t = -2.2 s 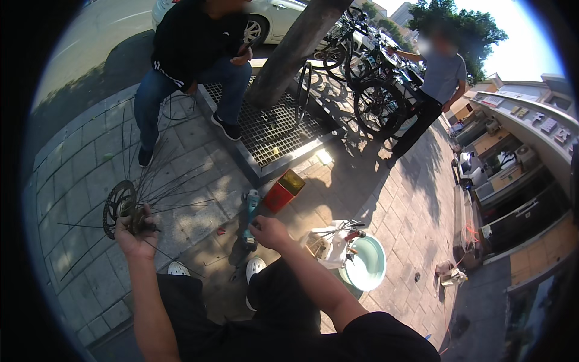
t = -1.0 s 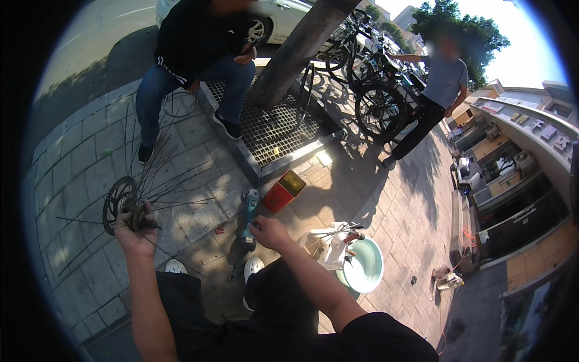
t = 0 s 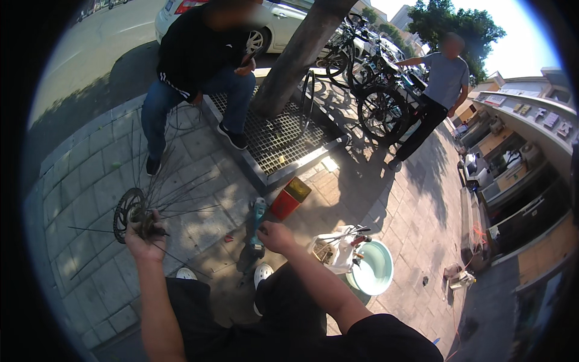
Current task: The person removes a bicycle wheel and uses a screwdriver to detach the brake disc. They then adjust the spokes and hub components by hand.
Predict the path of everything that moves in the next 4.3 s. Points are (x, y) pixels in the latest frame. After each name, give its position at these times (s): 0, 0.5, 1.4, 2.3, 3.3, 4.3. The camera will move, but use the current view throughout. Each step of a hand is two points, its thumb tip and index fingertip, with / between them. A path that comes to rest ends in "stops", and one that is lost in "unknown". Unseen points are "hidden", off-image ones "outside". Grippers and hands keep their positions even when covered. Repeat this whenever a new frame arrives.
bicycle hub with brake disc and spokes: (138, 219) (136, 219) (138, 225) (134, 228) (128, 222) (122, 222)
left hand: (137, 220)/(142, 208) (136, 220)/(139, 208) (136, 227)/(140, 214) (133, 231)/(137, 218) (126, 224)/(130, 211) (121, 228)/(125, 210)
right hand: (257, 232)/(262, 231) (257, 231)/(263, 229) (261, 233)/(267, 231) (257, 232)/(264, 232) (261, 231)/(267, 229) (275, 224)/(279, 223)

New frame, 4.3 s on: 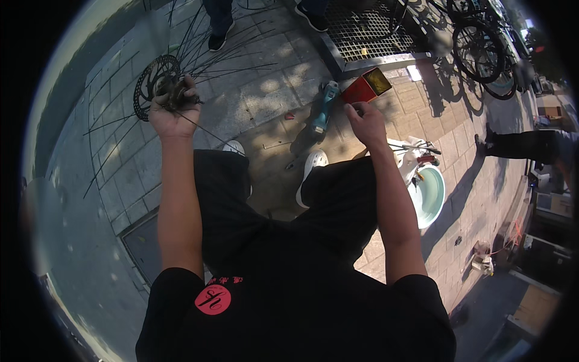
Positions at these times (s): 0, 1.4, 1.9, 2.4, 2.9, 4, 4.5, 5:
bicycle hub with brake disc and spokes: (166, 90) (161, 92) (160, 86) (174, 76) (200, 64) (251, 66) (254, 73) (258, 73)
green-handled screwdriver: hidden (434, 157) (434, 157) (431, 162) (440, 169) (398, 74) (354, 67) (358, 68)
left hand: (164, 95)/(173, 77) (151, 101)/(157, 81) (152, 96)/(160, 74) (169, 81)/(180, 63) (195, 70)/(204, 54) (268, 88)/(239, 49) (269, 93)/(248, 47) (271, 96)/(256, 50)
right hand: (347, 106)/(351, 106) (381, 155)/(373, 163) (443, 177)/(439, 179) (434, 158)/(431, 163) (440, 167)/(439, 171) (440, 103)/(435, 80) (393, 82)/(396, 57) (389, 81)/(394, 57)

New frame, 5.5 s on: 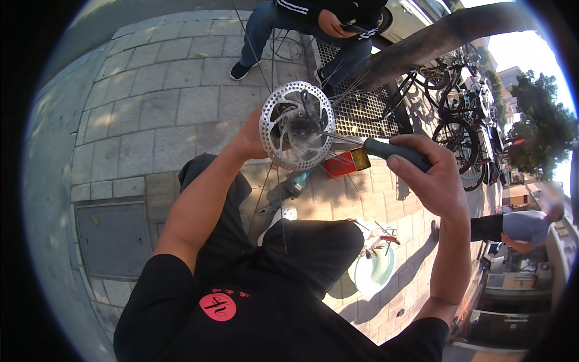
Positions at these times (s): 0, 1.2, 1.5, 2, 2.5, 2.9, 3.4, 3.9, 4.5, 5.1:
bicycle hub with brake disc and spokes: (297, 125) (301, 139) (299, 148) (300, 152) (300, 150) (301, 155) (297, 149) (305, 150) (303, 134) (304, 136)
green-handled screwdriver: (374, 147) (364, 151) (359, 161) (361, 162) (358, 163) (357, 166) (354, 162) (362, 152) (369, 126) (366, 125)
left hand: (301, 149)/(304, 105) (296, 157)/(304, 115) (297, 161)/(299, 121) (297, 165)/(303, 125) (300, 162)/(302, 127) (299, 164)/(301, 132) (298, 161)/(297, 130) (309, 168)/(315, 136) (310, 156)/(310, 119) (312, 159)/(313, 123)
right hand: (391, 161)/(394, 143) (385, 173)/(386, 160) (387, 178)/(381, 167) (384, 181)/(380, 171) (384, 182)/(384, 177) (384, 181)/(375, 175) (383, 173)/(379, 170) (385, 151)/(380, 129) (390, 103)/(398, 112) (381, 117)/(392, 94)

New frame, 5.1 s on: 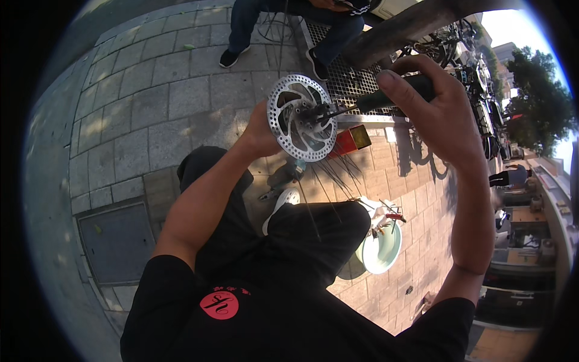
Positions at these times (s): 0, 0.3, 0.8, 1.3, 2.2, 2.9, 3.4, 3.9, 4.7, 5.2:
green-handled screwdriver: (369, 102) (369, 96) (371, 98) (378, 106) (377, 105) (379, 106) (379, 107) (380, 112) (370, 126) (369, 112)
left hand: (313, 140)/(311, 103) (315, 139)/(312, 101) (313, 140)/(310, 102) (316, 142)/(312, 99) (320, 144)/(317, 104) (316, 141)/(315, 101) (318, 141)/(316, 101) (318, 147)/(317, 104) (299, 150)/(302, 111) (291, 131)/(291, 105)
right hand: (386, 92)/(394, 68) (389, 79)/(392, 66) (391, 87)/(399, 79) (401, 92)/(398, 81) (399, 75)/(406, 87) (406, 81)/(407, 89) (406, 82)/(406, 90) (405, 98)/(407, 95) (393, 147)/(384, 119) (384, 98)/(397, 112)

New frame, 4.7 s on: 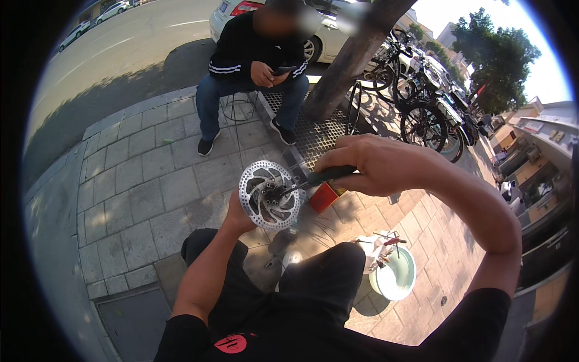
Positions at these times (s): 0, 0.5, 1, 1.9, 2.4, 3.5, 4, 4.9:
bicycle hub with brake disc and spokes: (270, 195) (265, 189) (273, 188) (277, 186) (279, 188) stops
green-handled screwdriver: (313, 179) (312, 168) (312, 164) (315, 161) (316, 164) (323, 158) stops
left hand: (277, 214)/(270, 182) (267, 201)/(261, 180) (280, 204)/(270, 177) (290, 201)/(278, 171) (291, 202)/(277, 172) (290, 201)/(282, 172) (287, 202)/(278, 171) (291, 203)/(281, 171)
right hand: (335, 188)/(323, 169) (317, 153)/(337, 158) (311, 114)/(309, 119) (357, 95)/(348, 120) (361, 97)/(351, 123) (372, 88)/(365, 123) (369, 85)/(364, 120) (360, 86)/(356, 119)

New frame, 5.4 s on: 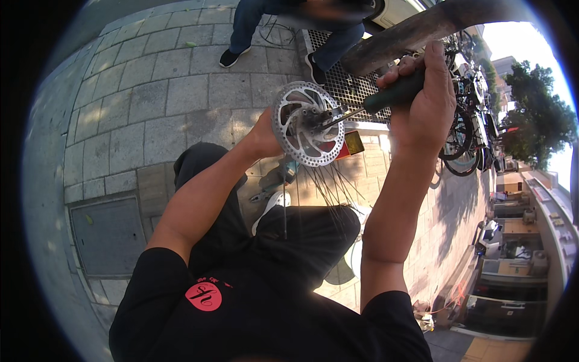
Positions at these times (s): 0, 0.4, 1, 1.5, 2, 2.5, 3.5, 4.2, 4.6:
green-handled screwdriver: (374, 103) (371, 109) (372, 111) (363, 118) (388, 109) (377, 110) (377, 108) (374, 107) (365, 106)
right hand: (438, 48)/(421, 65) (436, 51)/(420, 73) (439, 66)/(421, 73) (422, 63)/(392, 73) (477, 80)/(443, 84) (466, 75)/(431, 80) (452, 63)/(428, 82) (452, 66)/(432, 90) (425, 52)/(402, 53)

